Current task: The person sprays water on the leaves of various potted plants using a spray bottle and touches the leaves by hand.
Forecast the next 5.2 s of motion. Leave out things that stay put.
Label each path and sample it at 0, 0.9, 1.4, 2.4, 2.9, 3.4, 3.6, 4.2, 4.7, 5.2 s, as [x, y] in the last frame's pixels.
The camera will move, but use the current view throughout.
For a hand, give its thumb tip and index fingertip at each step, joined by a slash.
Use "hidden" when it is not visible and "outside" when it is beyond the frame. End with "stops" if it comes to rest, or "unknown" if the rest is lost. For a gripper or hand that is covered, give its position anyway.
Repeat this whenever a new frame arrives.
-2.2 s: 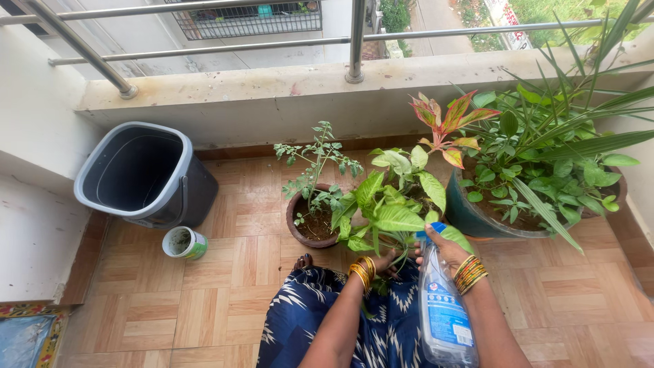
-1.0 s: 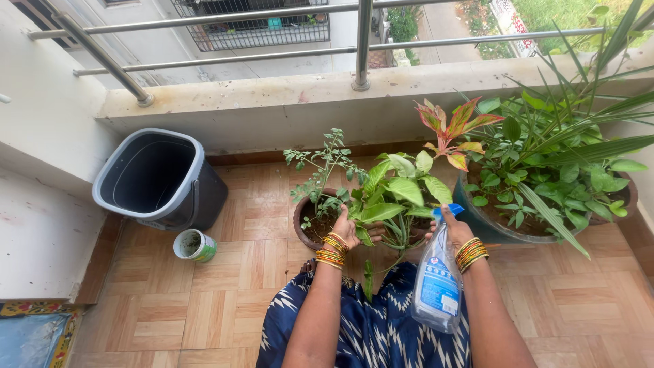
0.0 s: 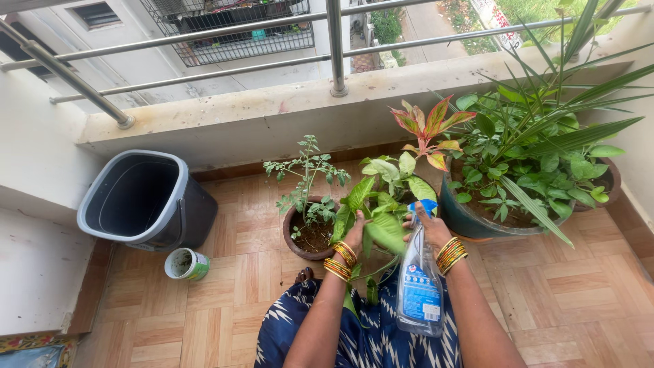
clear spray bottle with blue nozzle: [420, 273] [419, 273] [405, 272] [385, 266] [384, 275] [379, 275] [375, 283] [370, 283] [358, 266] [359, 267]
left hand: [357, 209]/[376, 221] [335, 195]/[346, 206] [291, 179]/[298, 178] [339, 200]/[346, 206] [327, 198]/[332, 203] [305, 195]/[312, 197] [298, 200]/[308, 196] [271, 189]/[285, 183] [293, 213]/[310, 216] [297, 209]/[321, 210]
right hand: [419, 203]/[408, 219] [430, 201]/[412, 214] [397, 201]/[384, 215] [374, 202]/[368, 218] [370, 207]/[366, 226] [363, 211]/[357, 228] [354, 218]/[350, 235] [343, 218]/[342, 236] [331, 208]/[334, 227] [330, 210]/[332, 229]

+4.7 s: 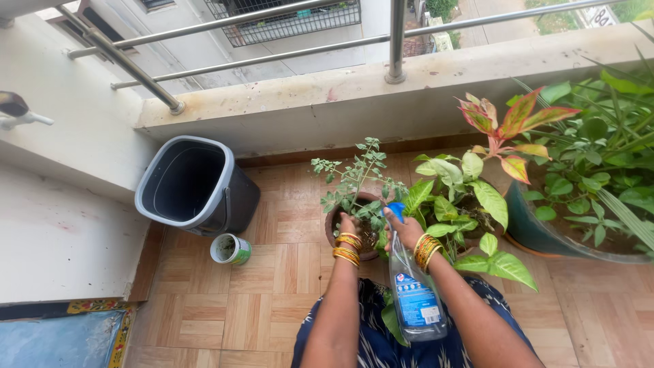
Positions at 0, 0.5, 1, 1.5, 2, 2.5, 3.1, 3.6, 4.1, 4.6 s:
clear spray bottle with blue nozzle: [412, 278] [412, 279] [409, 284] [423, 275] [470, 273] [482, 323] [469, 308] [542, 288] [527, 312] [516, 313]
left hand: [341, 209]/[358, 214] [346, 206]/[371, 208] [352, 207]/[373, 215] [354, 207]/[374, 211] [369, 204]/[381, 213] [407, 219]/[422, 233] [436, 245]/[437, 239] [430, 251]/[423, 240] [474, 259]/[468, 256] [476, 238]/[487, 238]
right hand: [386, 212]/[386, 231] [384, 214]/[385, 233] [375, 220]/[379, 239] [401, 204]/[399, 225] [453, 198]/[447, 219] [466, 234]/[457, 255] [488, 232]/[467, 252] [616, 207]/[572, 223] [561, 225]/[532, 246] [536, 227]/[511, 249]

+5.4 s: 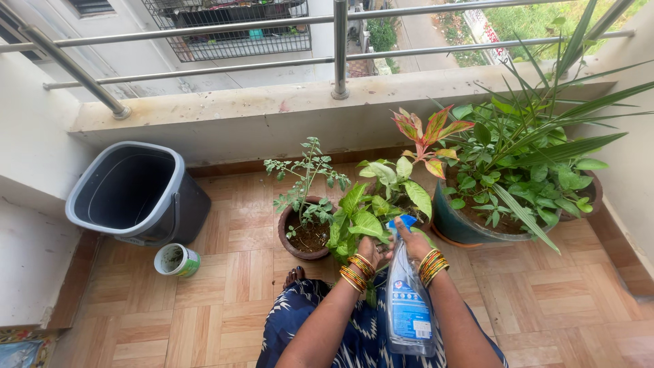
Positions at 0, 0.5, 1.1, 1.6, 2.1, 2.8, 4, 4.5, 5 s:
clear spray bottle with blue nozzle: [407, 291] [406, 292] [409, 290] [405, 285] [444, 284] [430, 286] [389, 278] stops
left hand: [374, 227]/[388, 229] [361, 224]/[368, 225] [373, 228]/[375, 222] [381, 232]/[380, 223] [354, 224]/[378, 226] [405, 233]/[406, 229] [411, 248]/[404, 225] [405, 224]/[394, 223] [405, 214]/[408, 236]
right hand: [398, 219]/[391, 241] [393, 221]/[388, 239] [396, 216]/[389, 237] [405, 215]/[398, 235] [454, 218]/[440, 235] [436, 215]/[426, 236] [406, 216]/[398, 223] [424, 208]/[400, 210] [446, 220]/[433, 237]

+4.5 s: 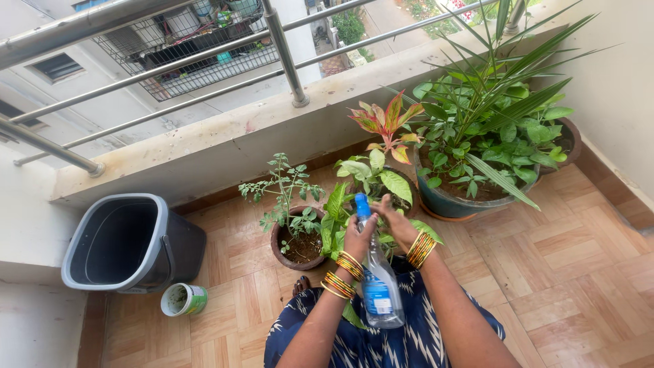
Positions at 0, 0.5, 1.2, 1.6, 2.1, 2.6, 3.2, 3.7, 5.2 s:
clear spray bottle with blue nozzle: [376, 268] [370, 272] [373, 282] [375, 280] [359, 268] [363, 266] [370, 273] stops
left hand: [376, 217]/[369, 217] [370, 209]/[382, 228] [389, 221]/[395, 243] [389, 221]/[394, 240] [359, 209]/[368, 228] [353, 205]/[364, 224] [366, 211]/[377, 231] [375, 214]/[387, 235] [369, 211]/[378, 230]
right hand: [390, 197]/[371, 204] [422, 203]/[415, 221] [415, 197]/[401, 215] [414, 196]/[399, 214] [411, 196]/[400, 215] [394, 207]/[404, 224] [397, 204]/[391, 213] [401, 197]/[392, 213] [411, 194]/[399, 210]

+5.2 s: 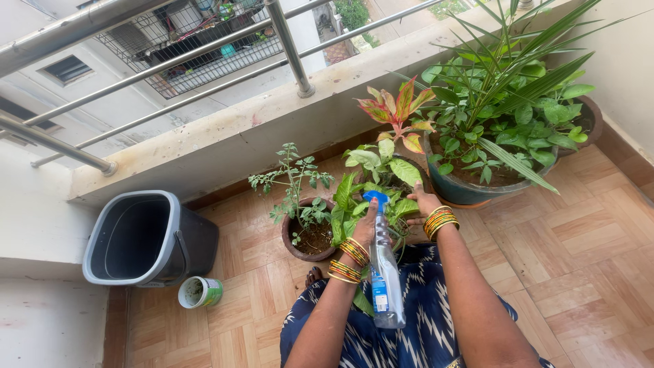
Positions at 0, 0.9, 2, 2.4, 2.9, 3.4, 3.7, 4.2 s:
clear spray bottle with blue nozzle: [383, 264] [364, 258] [345, 274] [346, 269] [375, 275] [370, 279] stops
left hand: [374, 201]/[385, 220] [348, 195]/[358, 213] [350, 211]/[363, 232] [343, 203]/[360, 223] [368, 209]/[374, 225] [372, 211]/[384, 233] stops
right hand: [418, 181]/[406, 198] [418, 181]/[410, 197] [383, 214]/[385, 206] [360, 230]/[370, 228] [391, 209]/[396, 205] [388, 207]/[392, 205] [388, 207]/[388, 207] [386, 205]/[384, 208]

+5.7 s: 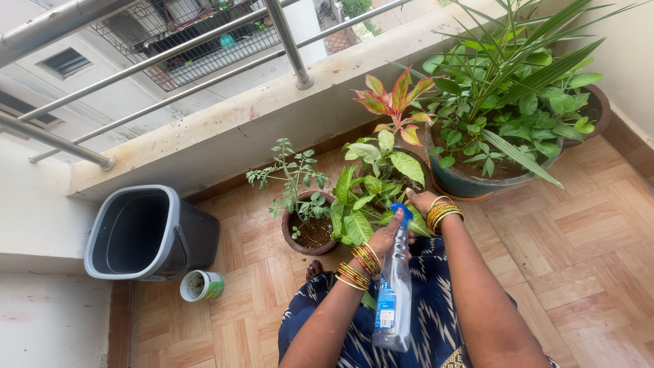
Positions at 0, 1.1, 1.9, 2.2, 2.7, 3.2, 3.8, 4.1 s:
clear spray bottle with blue nozzle: [394, 282] [382, 246] [379, 241] [386, 240] [392, 229] [396, 222] [396, 219] [385, 220]
left hand: [400, 212]/[410, 238] [366, 184]/[382, 205] [366, 180]/[383, 198] [371, 180]/[386, 199] [397, 163]/[405, 188] [396, 155]/[407, 177] [388, 154]/[399, 176] [379, 156]/[387, 179]
right hand: [406, 190]/[406, 208] [401, 182]/[411, 197] [388, 191]/[397, 182] [394, 191]/[401, 184] [416, 163]/[414, 166] [421, 158]/[416, 159] [410, 162]/[409, 163] [407, 164]/[409, 167]

